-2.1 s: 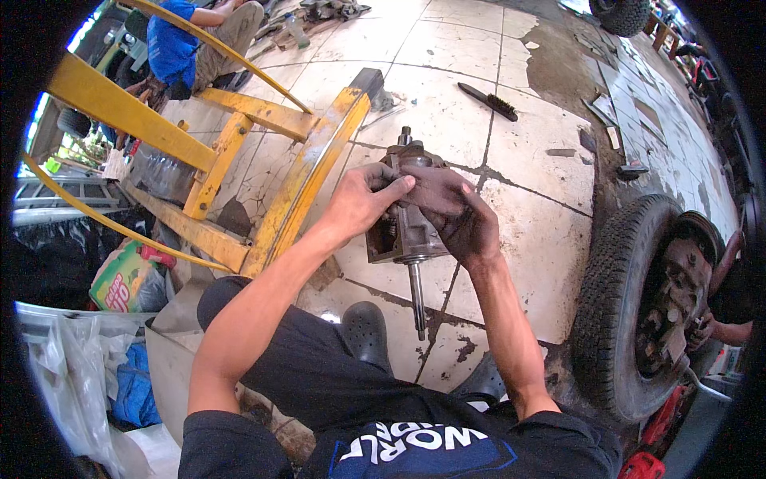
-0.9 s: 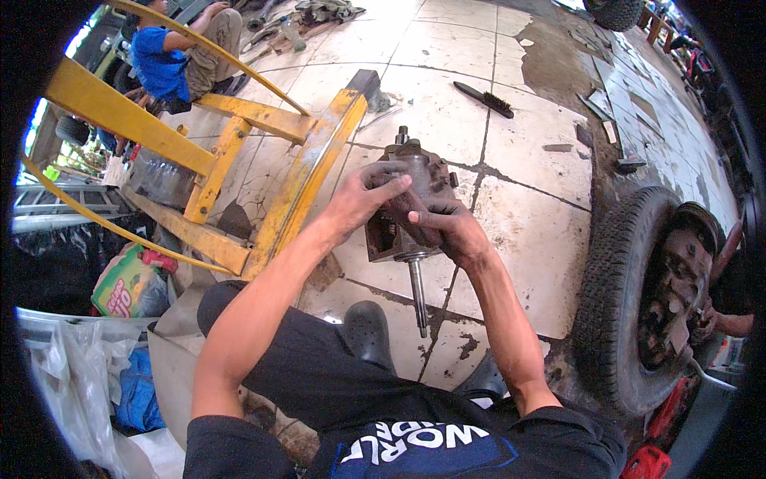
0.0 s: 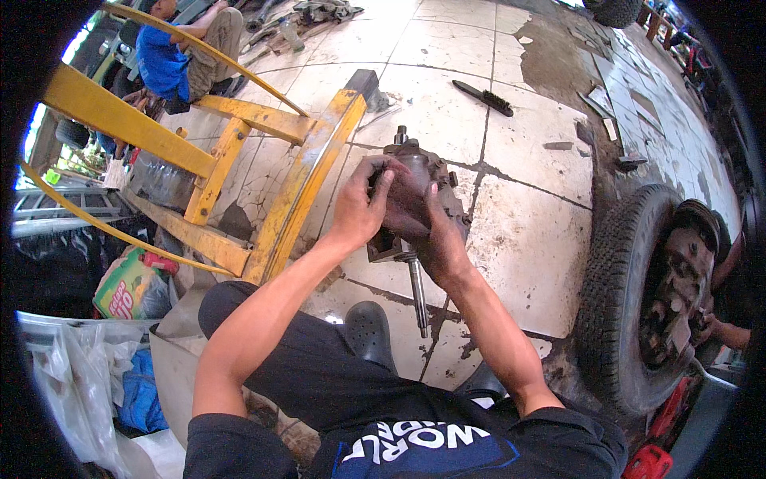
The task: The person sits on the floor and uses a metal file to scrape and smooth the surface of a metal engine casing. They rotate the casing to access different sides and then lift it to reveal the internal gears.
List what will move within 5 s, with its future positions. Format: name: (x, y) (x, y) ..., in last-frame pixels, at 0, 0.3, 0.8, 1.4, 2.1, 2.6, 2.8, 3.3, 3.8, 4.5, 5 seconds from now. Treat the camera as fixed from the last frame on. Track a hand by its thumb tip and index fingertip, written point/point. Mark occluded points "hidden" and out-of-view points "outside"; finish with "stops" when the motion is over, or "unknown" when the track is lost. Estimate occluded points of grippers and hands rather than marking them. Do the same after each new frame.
folded brown sandpaper: (408, 201) (413, 199) (419, 207) (414, 235) (415, 247) (436, 210) (427, 223) (420, 178) (419, 213) (420, 209) (411, 189)
left hand: (392, 172)/(390, 164) (396, 173)/(392, 162) (404, 181)/(398, 166) (411, 208)/(404, 192) (406, 230)/(405, 204) (390, 179)/(376, 169) (381, 178)/(365, 163) (345, 153)/(345, 152) (342, 144)/(346, 150) (298, 150)/(318, 156) (319, 161)/(329, 168)
right hand: (430, 186)/(397, 180) (432, 185)/(408, 177) (431, 186)/(407, 174) (421, 208)/(407, 212) (416, 224)/(406, 228) (435, 219)/(433, 189) (389, 250)/(418, 215) (383, 209)/(408, 167) (379, 262)/(409, 205) (377, 243)/(410, 197) (371, 214)/(405, 179)

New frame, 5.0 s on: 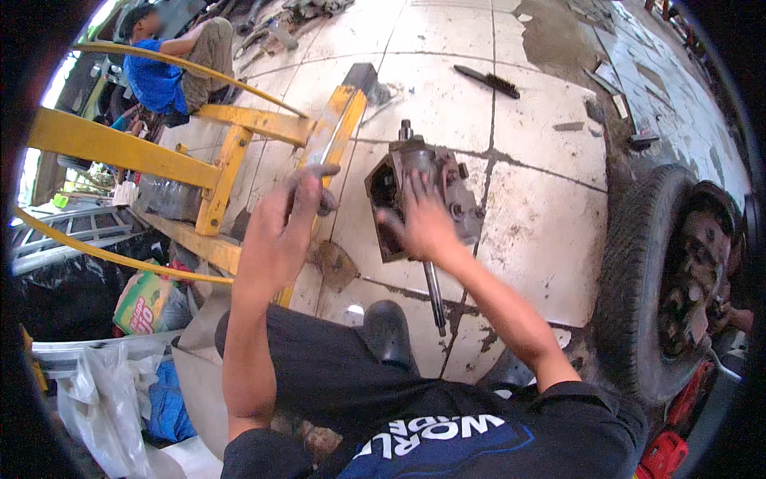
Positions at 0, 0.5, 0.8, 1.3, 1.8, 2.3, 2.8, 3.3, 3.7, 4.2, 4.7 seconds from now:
folded brown sandpaper: (420, 184) (426, 170) (422, 162) (422, 163) (424, 180) (425, 194) (422, 181) (423, 174) (422, 197) (424, 173) (436, 166)
left hand: (316, 175)/(330, 177) (326, 171)/(339, 180) (314, 161)/(330, 174) (309, 166)/(326, 178) (286, 165)/(315, 174) (308, 174)/(333, 184) (314, 164)/(336, 177) (320, 164)/(337, 173) (330, 182)/(346, 189) stops
right hand: (381, 214)/(413, 174) (389, 201)/(420, 156) (382, 188)/(416, 148) (384, 195)/(414, 151) (383, 203)/(411, 155) (389, 236)/(413, 184) (383, 226)/(411, 176) (380, 208)/(416, 160) (380, 235)/(413, 181) (382, 211)/(414, 161) (390, 209)/(427, 157)

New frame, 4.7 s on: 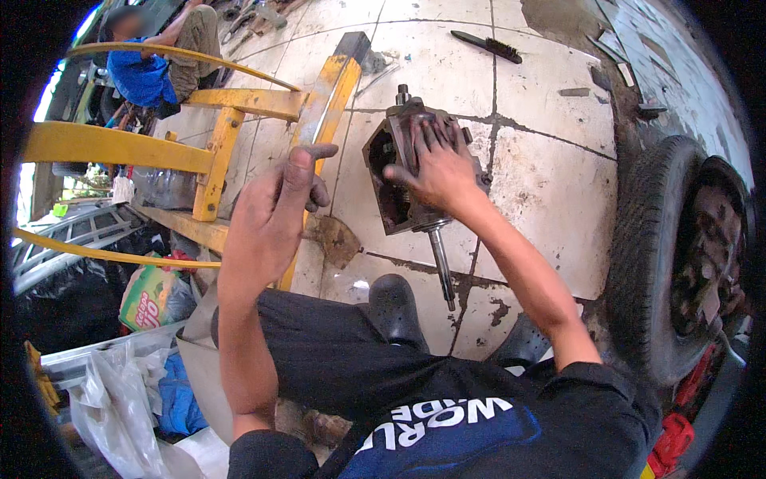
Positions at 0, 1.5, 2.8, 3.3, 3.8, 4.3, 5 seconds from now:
folded brown sandpaper: (431, 133) (428, 188) (437, 151) (437, 145) (443, 151) (447, 143) (441, 175)
left hand: (306, 152)/(329, 162) (385, 174)/(369, 173) (388, 131)/(366, 125) (418, 95)/(416, 112) (438, 94)/(431, 107) (441, 96)/(430, 109) (434, 113)/(424, 112)
right hand: (385, 181)/(421, 125) (378, 244)/(423, 181) (400, 197)/(433, 141) (403, 184)/(440, 136) (414, 188)/(447, 146) (411, 164)/(448, 131) (411, 194)/(447, 163)

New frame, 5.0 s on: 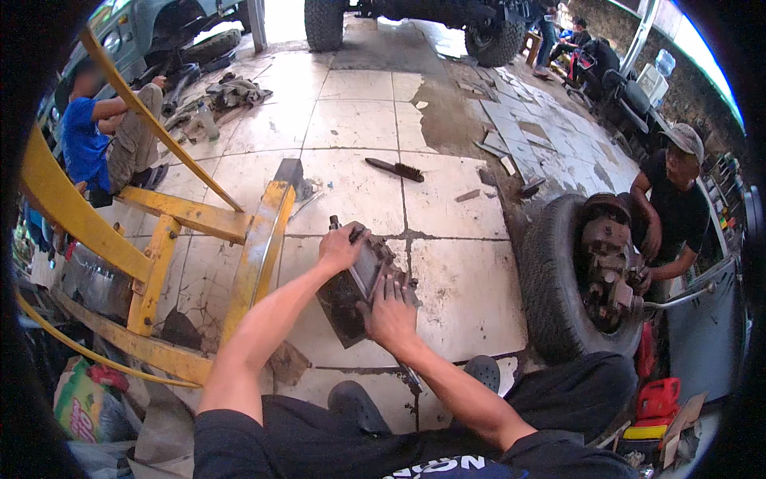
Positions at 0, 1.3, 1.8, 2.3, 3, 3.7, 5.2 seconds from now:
metal gearbox casing with shaft: (365, 287) (373, 303) stops
folded brown sandpaper: (383, 284) (385, 262) (379, 260) stops
left hand: (371, 233)/(359, 233) (348, 233)/(350, 237) (344, 230)/(345, 239) (335, 226)/(344, 237) (334, 223)/(346, 238) (334, 225)/(348, 239) (328, 225)/(345, 239)
right hand: (359, 304)/(386, 274) (364, 255)/(391, 253) (361, 259)/(395, 235) (357, 272)/(381, 235) (358, 271)/(377, 231) (351, 273)/(377, 236) (334, 291)/(366, 240)

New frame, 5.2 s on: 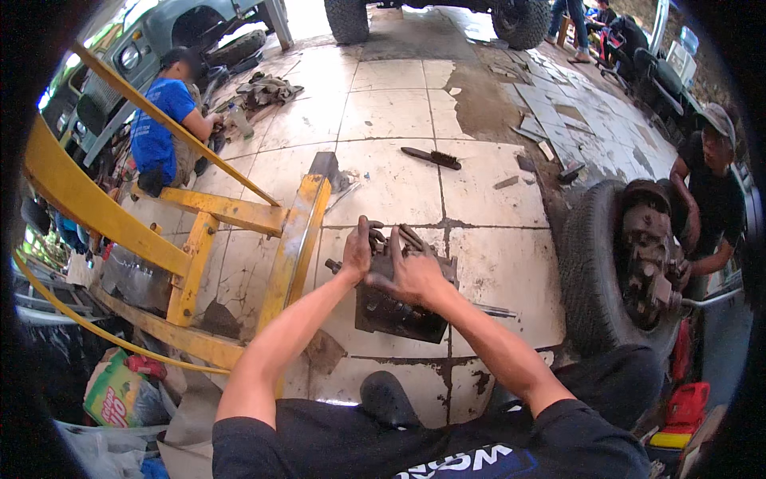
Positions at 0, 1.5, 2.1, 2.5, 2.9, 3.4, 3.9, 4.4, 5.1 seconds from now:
metal gearbox casing with shaft: (403, 293) (406, 292) (404, 289) (405, 280) (408, 277) (405, 277) (402, 282) stops
folded brown sandpaper: (409, 249) (437, 255) (425, 247) (423, 251) (424, 252) (423, 257) (421, 252) stops
left hand: (361, 216)/(381, 230) (377, 230)/(368, 229) (384, 230)/(376, 230) (383, 241)/(378, 241) (379, 243)/(376, 241) (375, 238)/(373, 238) (374, 235)/(373, 236) (374, 231)/(374, 234) (365, 235)/(366, 236)
right hand: (367, 282)/(400, 230) (444, 273)/(440, 257) (390, 277)/(419, 247) (374, 290)/(410, 241) (375, 290)/(411, 241) (392, 286)/(421, 250) (374, 279)/(422, 237) (385, 275)/(424, 228) (397, 299)/(416, 230)

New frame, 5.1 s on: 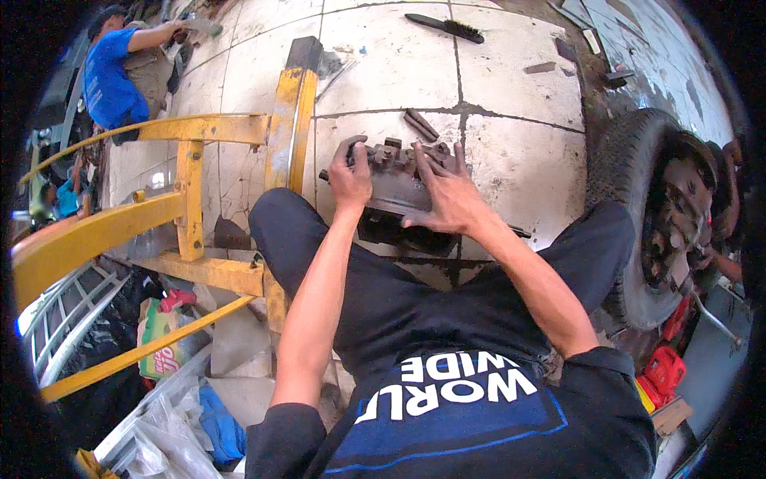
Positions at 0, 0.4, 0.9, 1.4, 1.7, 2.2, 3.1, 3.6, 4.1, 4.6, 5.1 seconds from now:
folded brown sandpaper: (436, 160) (434, 154) (431, 161) (422, 164) (433, 184) (491, 157) (424, 160) (471, 131) (431, 170) (433, 160) (436, 153)
left hand: (362, 142)/(364, 139) (365, 141)/(367, 137) (367, 139)/(369, 137) (349, 132)/(372, 133) (365, 133)/(368, 133) (416, 176)/(418, 151) (379, 147)/(365, 139) (380, 150)/(369, 144) (374, 147)/(369, 143) (350, 147)/(363, 139) (337, 138)/(362, 134)
right hand: (402, 218)/(424, 137) (398, 210)/(418, 133) (377, 194)/(429, 134) (369, 196)/(414, 156) (430, 212)/(436, 192) (505, 157)/(510, 151) (420, 169)/(423, 158) (474, 150)/(473, 135) (420, 190)/(423, 162) (394, 216)/(428, 161) (390, 205)/(431, 158)

